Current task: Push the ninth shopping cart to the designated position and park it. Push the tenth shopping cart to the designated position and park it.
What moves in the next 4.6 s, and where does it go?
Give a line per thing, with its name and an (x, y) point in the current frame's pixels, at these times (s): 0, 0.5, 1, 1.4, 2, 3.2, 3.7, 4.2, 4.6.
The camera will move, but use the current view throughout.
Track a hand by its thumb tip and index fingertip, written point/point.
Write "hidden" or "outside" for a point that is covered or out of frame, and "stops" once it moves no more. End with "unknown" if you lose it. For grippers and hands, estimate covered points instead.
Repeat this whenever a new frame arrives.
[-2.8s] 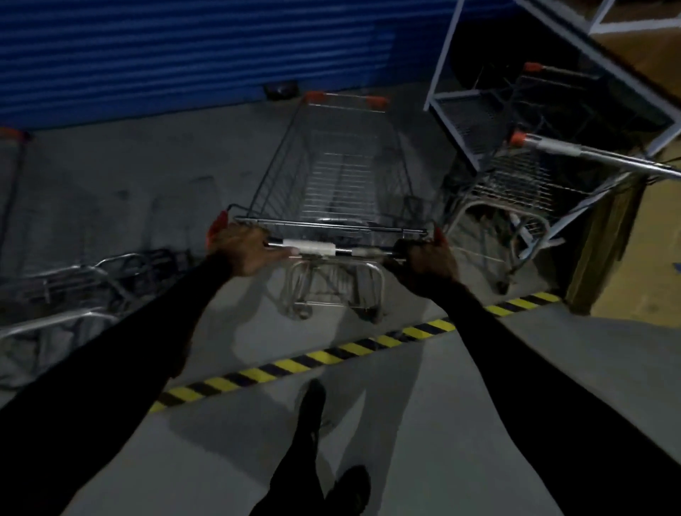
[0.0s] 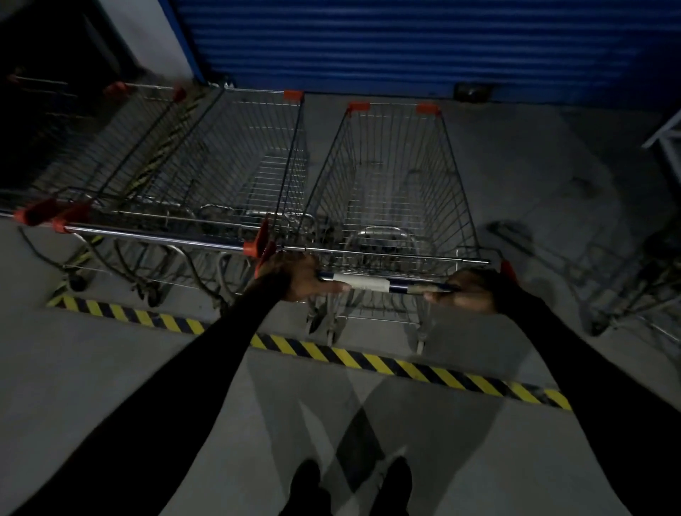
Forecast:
wire shopping cart with two red front corners: (383, 213) (389, 201) (391, 197) (388, 197) (387, 202) (370, 207) (370, 207) (370, 207) hidden
left hand: (354, 286)/(319, 286) (347, 266)/(328, 257) (352, 262)/(337, 249) (342, 256)/(331, 242) (327, 266)/(320, 254) (504, 342)/(499, 317) outside outside outside
right hand: (423, 292)/(455, 304) (419, 279)/(452, 293) (433, 265)/(453, 263) (436, 267)/(443, 259) (418, 271)/(439, 289) (563, 375)/(564, 365) outside outside outside

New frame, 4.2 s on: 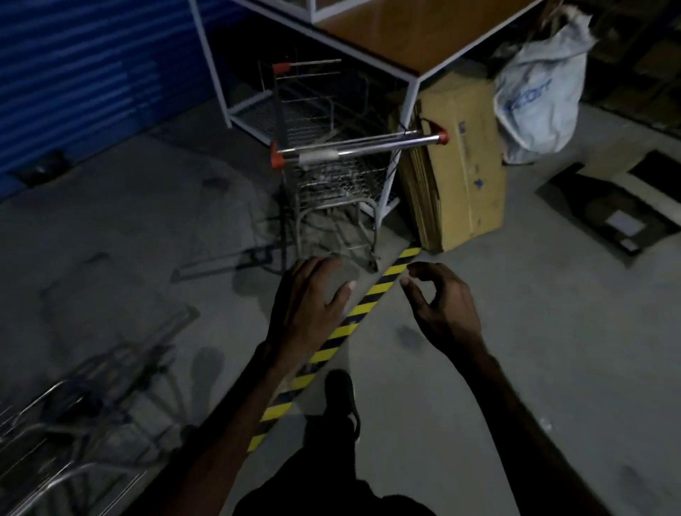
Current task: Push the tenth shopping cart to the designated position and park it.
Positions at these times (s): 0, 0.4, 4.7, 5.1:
wire shopping cart with one red front corner: (333, 157) (333, 157) (121, 361) (99, 365)
left hand: (347, 280)/(336, 266) (356, 167)/(348, 160) unknown
right hand: (404, 276)/(408, 274) (398, 159)/(404, 158) (232, 396)/(282, 353) (215, 389)/(262, 355)

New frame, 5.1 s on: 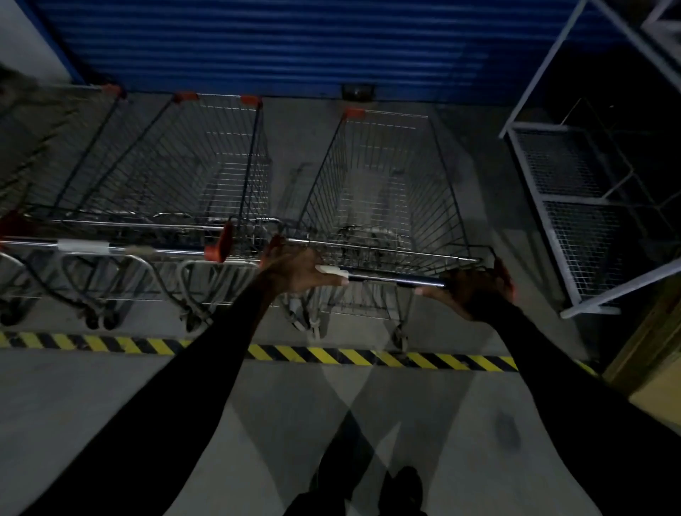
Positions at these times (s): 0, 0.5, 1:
wire shopping cart with one red front corner: (381, 215) (357, 209) (357, 207)
left hand: (354, 282)/(306, 283) (333, 275)/(291, 282) (330, 279)/(315, 262)
right hand: (416, 287)/(448, 299) (394, 275)/(422, 283) (402, 278)/(418, 265)

